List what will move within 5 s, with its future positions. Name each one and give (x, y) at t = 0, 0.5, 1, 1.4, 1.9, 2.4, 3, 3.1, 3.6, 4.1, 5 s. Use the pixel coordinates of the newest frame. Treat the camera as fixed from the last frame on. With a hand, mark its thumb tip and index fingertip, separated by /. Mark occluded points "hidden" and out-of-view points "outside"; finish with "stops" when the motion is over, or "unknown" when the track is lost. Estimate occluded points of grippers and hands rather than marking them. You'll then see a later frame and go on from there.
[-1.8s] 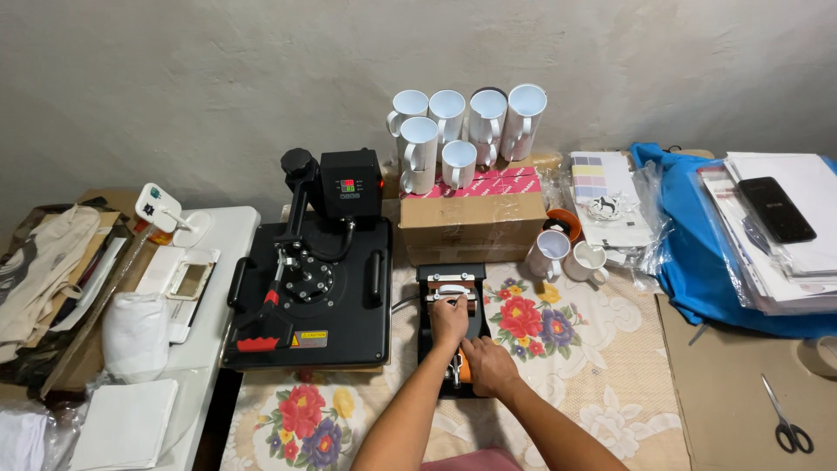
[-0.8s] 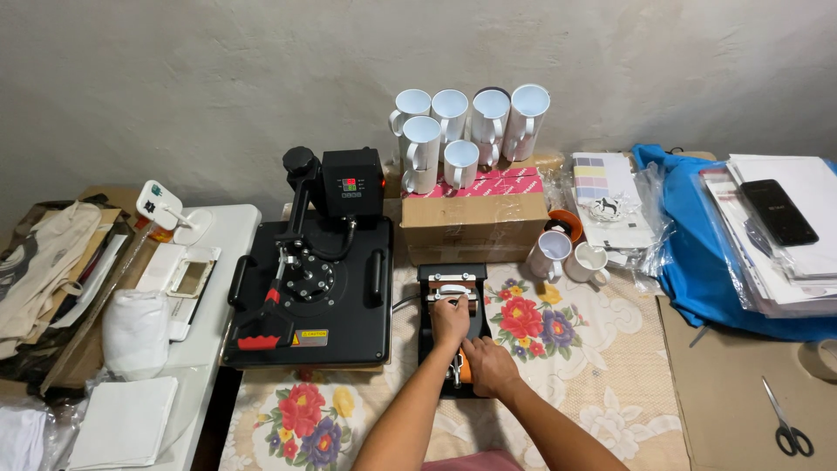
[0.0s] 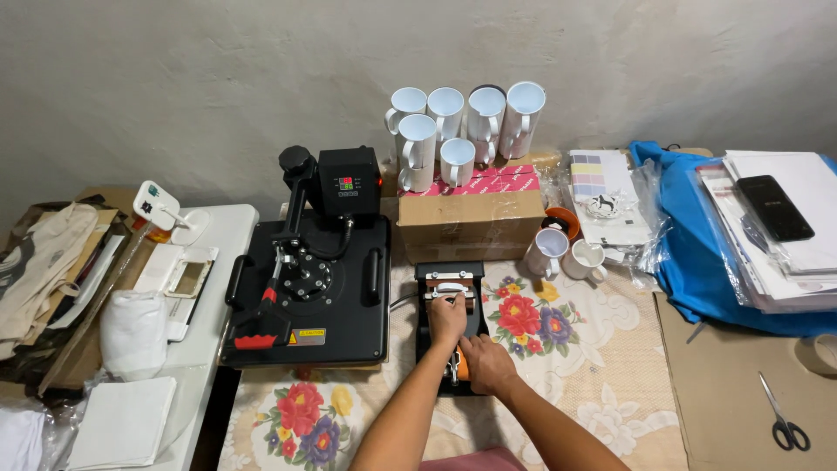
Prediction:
right hand: (478, 371)/(463, 345) (478, 371)/(464, 346) (477, 371)/(464, 349) (477, 371)/(464, 348) (477, 369)/(465, 347) (481, 369)/(466, 346) (519, 269)/(533, 268) (522, 268)/(540, 253) (478, 382)/(473, 327) (474, 371)/(462, 350) (477, 373)/(461, 348)

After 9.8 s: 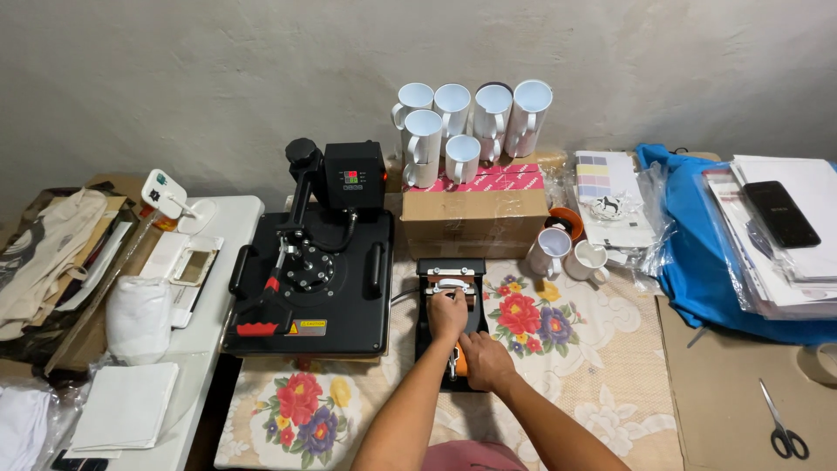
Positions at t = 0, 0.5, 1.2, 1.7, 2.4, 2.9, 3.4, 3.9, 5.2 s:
left hand: (458, 287)/(459, 305) (469, 288)/(460, 306) (472, 289)/(454, 309) (472, 305)/(449, 320) (471, 288)/(458, 301) (452, 286)/(458, 299) (461, 288)/(457, 306) (463, 294)/(456, 309) (453, 290)/(457, 305)

